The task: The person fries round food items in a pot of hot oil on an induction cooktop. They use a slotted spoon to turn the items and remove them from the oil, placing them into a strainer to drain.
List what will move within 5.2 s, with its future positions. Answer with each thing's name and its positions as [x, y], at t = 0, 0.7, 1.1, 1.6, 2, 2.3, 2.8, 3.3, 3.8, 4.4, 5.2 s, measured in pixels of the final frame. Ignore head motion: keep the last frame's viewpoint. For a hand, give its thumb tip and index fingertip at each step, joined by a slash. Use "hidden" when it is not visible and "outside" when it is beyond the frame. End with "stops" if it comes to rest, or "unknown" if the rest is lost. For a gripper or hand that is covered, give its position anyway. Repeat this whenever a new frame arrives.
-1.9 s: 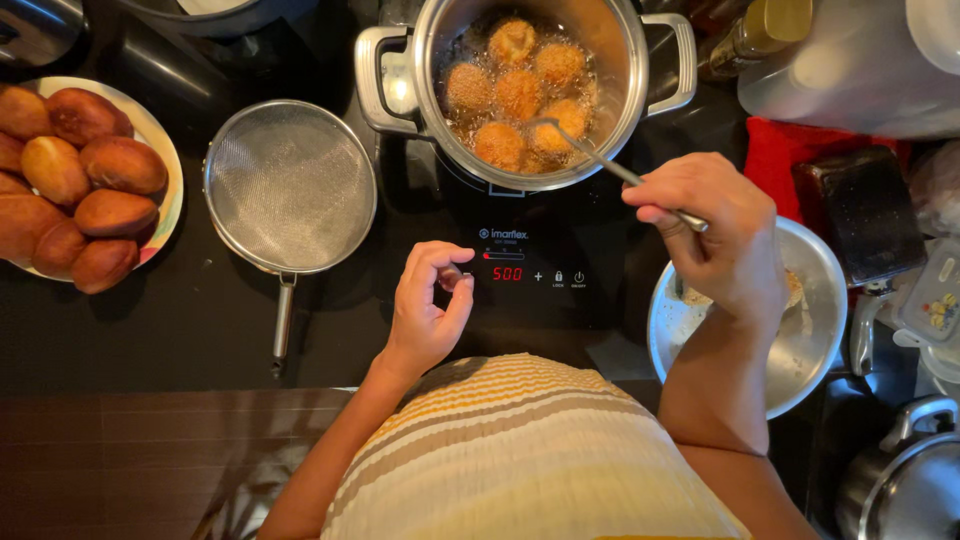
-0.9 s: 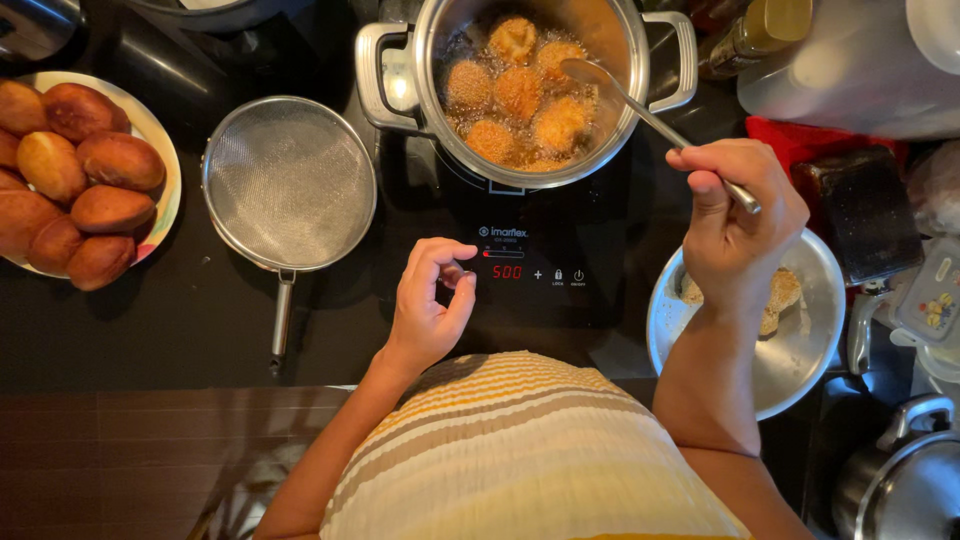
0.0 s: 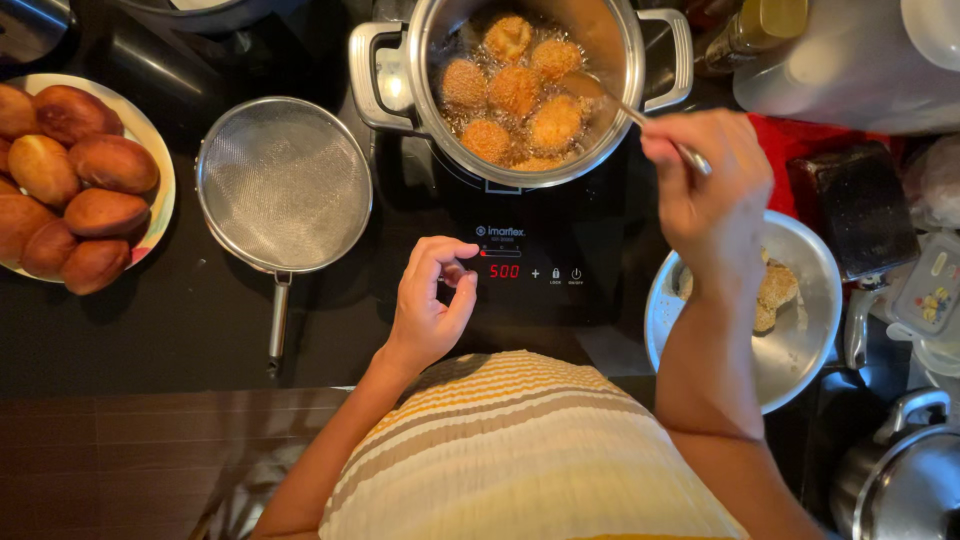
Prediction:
long metal spoon: [633, 114] [607, 145] [608, 177] [635, 143] [613, 124] [654, 129] [568, 95] [546, 51] [580, 73] [569, 66] [522, 85]
golden fried sesame ball: [555, 123] [525, 149] [532, 162] stops
right hand: [645, 137]/[656, 138] [622, 160]/[633, 155] [621, 203]/[627, 187] [669, 182]/[675, 165] [640, 120]/[633, 115] [679, 137]/[685, 135] [580, 123]/[587, 114] [571, 70]/[572, 65] [603, 85]/[610, 81] [595, 68]/[597, 66] [548, 96]/[554, 90]

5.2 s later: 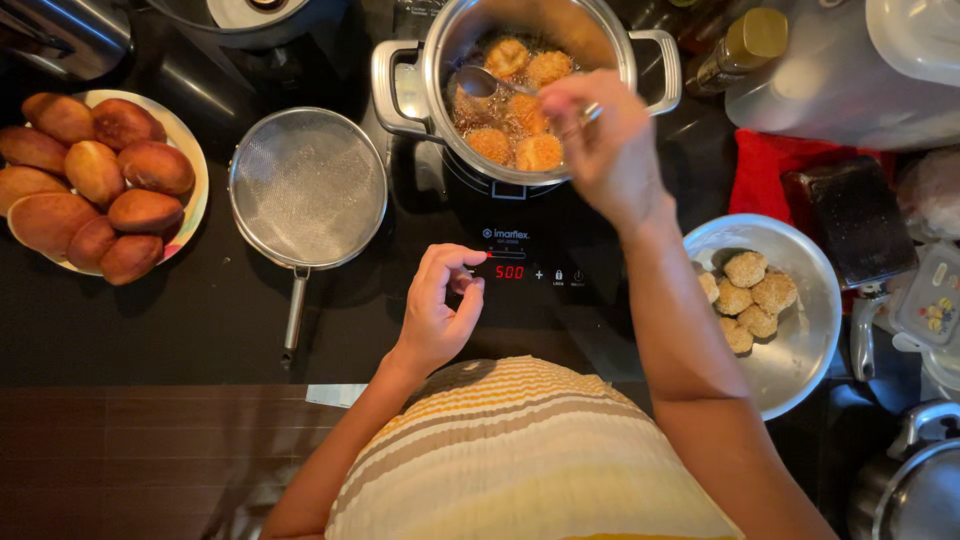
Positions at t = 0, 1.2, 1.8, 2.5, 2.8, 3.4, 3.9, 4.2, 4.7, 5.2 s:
long metal spoon: [525, 93] [517, 98] [549, 70] [623, 38] [605, 58] [598, 53] [595, 69] [594, 89] [631, 80] [598, 89]
right hand: [549, 102]/[554, 98] [530, 114]/[537, 107] [572, 81]/[574, 79] [657, 56]/[656, 44] [616, 80]/[623, 76] [612, 62]/[619, 57] [601, 89]/[606, 87] [603, 94]/[613, 96] [675, 76]/[666, 81] [632, 66]/[622, 76]

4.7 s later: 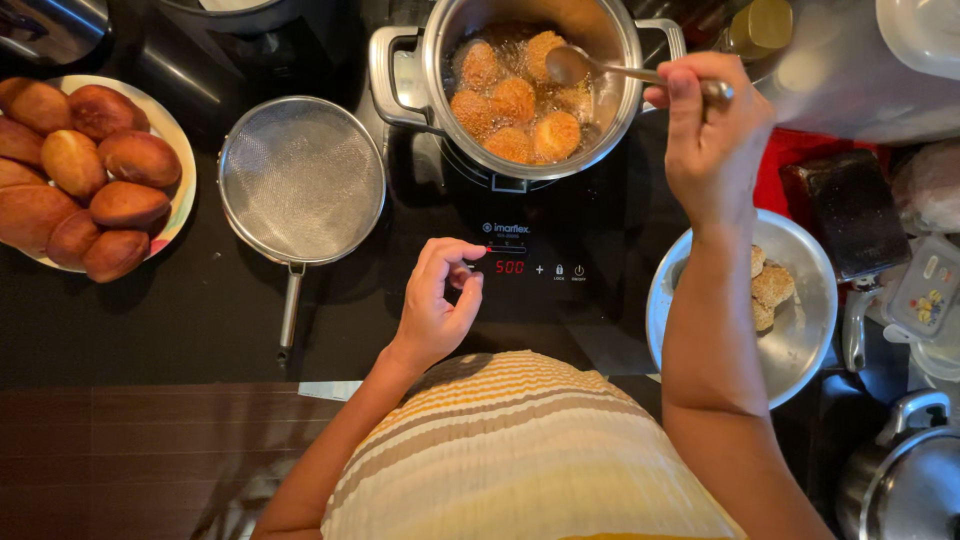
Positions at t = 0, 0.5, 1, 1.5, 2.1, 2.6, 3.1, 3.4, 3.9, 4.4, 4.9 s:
long metal spoon: [638, 73] [602, 81] [600, 137] [620, 100] [633, 103] [635, 72] [604, 145] [612, 144] [624, 128] [649, 102] [628, 82]
golden fried sesame ball: [557, 135] [557, 135] [557, 135] [557, 135] [557, 135] [557, 135] [524, 145] [531, 144] [539, 144] [559, 125] [537, 147]
right hand: [684, 70]/[674, 75] [638, 57]/[627, 68] [608, 172]/[619, 163] [642, 121]/[643, 125] [657, 101]/[661, 96] [666, 22]/[653, 45] [618, 148]/[625, 137] [624, 140]/[631, 136] [632, 136]/[644, 138] [683, 105]/[690, 107] [644, 56]/[649, 65]

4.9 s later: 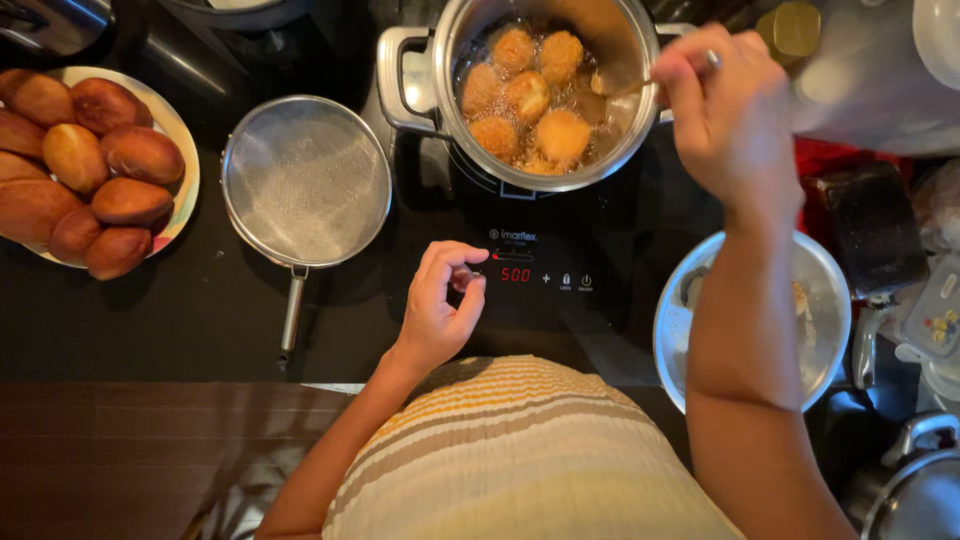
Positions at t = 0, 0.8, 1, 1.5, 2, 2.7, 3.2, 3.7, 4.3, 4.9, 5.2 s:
long metal spoon: [645, 84] [558, 120] [574, 104] [616, 111] [613, 152] [630, 163] [624, 165] [571, 158] [355, 203] [578, 101] [506, 95]
golden fried sesame ball: [494, 138] [494, 138] [494, 138] [499, 127] [510, 125] [517, 131] [504, 120] [433, 118] [268, 196] stops
left hand: [479, 277]/[479, 254] [482, 279]/[482, 256] [482, 277]/[482, 254] [481, 279]/[481, 256] [481, 286]/[481, 264] [322, 267]/[243, 235] [316, 254]/[235, 207] [314, 262]/[226, 210] [264, 268]/[172, 226] [357, 256]/[300, 211] [412, 260]/[378, 213]
right hand: [663, 58]/[668, 67] [572, 125]/[580, 123] [596, 82]/[586, 92] [687, 93]/[660, 100] [689, 166]/[662, 161] [714, 164]/[685, 165] [715, 183]/[683, 177] [668, 169]/[634, 165] [393, 216]/[392, 210] [636, 115]/[626, 117] [519, 110]/[526, 108]

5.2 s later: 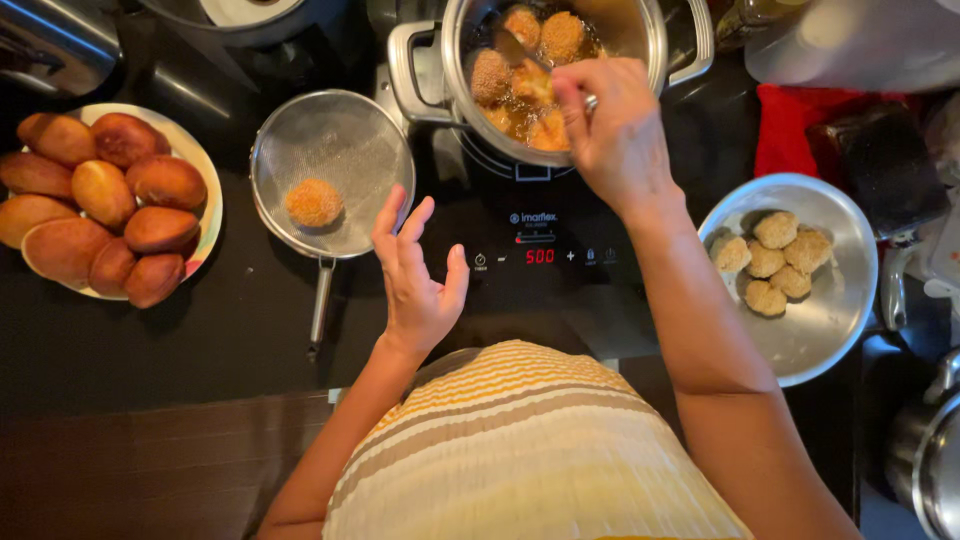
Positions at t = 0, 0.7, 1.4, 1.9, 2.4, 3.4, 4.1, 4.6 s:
long metal spoon: [546, 71] [614, 127] [623, 145] [671, 130] [536, 134] [659, 84] [587, 125] [619, 140]
golden fried sesame ball: [489, 75] [504, 108] [528, 104] [552, 98] [411, 127] [361, 199] stops
split fried sesame ball: [533, 84] [533, 84] [533, 84] [533, 84] [533, 84] [533, 84] [504, 110] [518, 103]
left hand: [458, 247]/[425, 202] [455, 242]/[427, 201] [451, 244]/[420, 205] [437, 249]/[402, 211] [367, 263]/[317, 234] [391, 262]/[351, 229] [472, 244]/[448, 202] [469, 243]/[444, 201]
right hand: [560, 85]/[566, 81] [689, 116]/[664, 125] [706, 164]/[681, 158] [768, 132]/[734, 133] [617, 118]/[598, 122] [765, 102]/[740, 100] [619, 124]/[616, 131] [681, 158]/[666, 156]

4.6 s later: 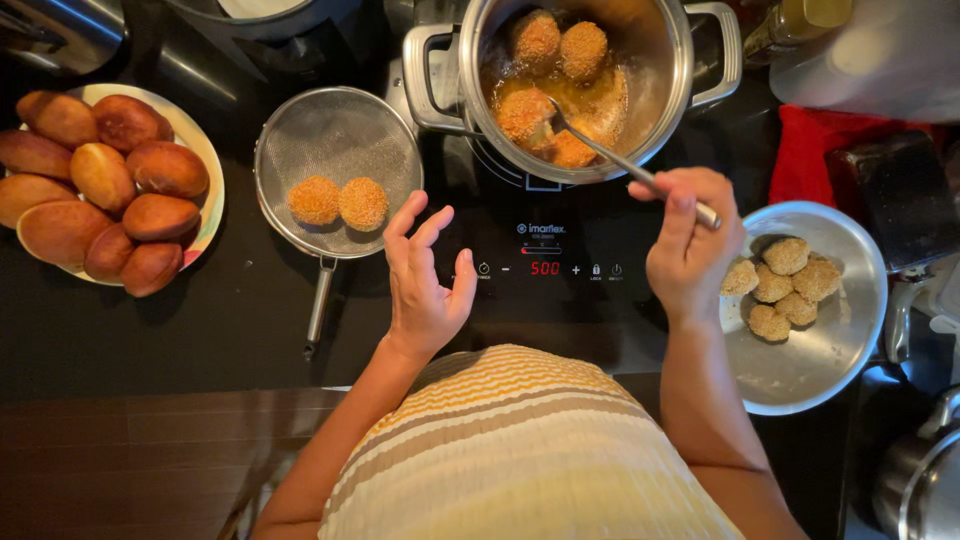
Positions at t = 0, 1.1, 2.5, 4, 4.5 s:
long metal spoon: [622, 162] [659, 155] [665, 81] [639, 134] [653, 160]
split fried sesame ball: [525, 116] [555, 101] [327, 148] stops
golden fried sesame ball: [535, 37] [535, 37] [535, 37] [527, 99] [543, 116]
left hand: [466, 253]/[444, 211] [446, 256]/[418, 217] [402, 258]/[365, 222] [439, 251]/[413, 211] [435, 251]/[408, 211]
right hand: [683, 185]/[669, 181] [761, 168]/[730, 167] [769, 93]/[742, 88] [718, 135]/[692, 137] [739, 167]/[709, 166]

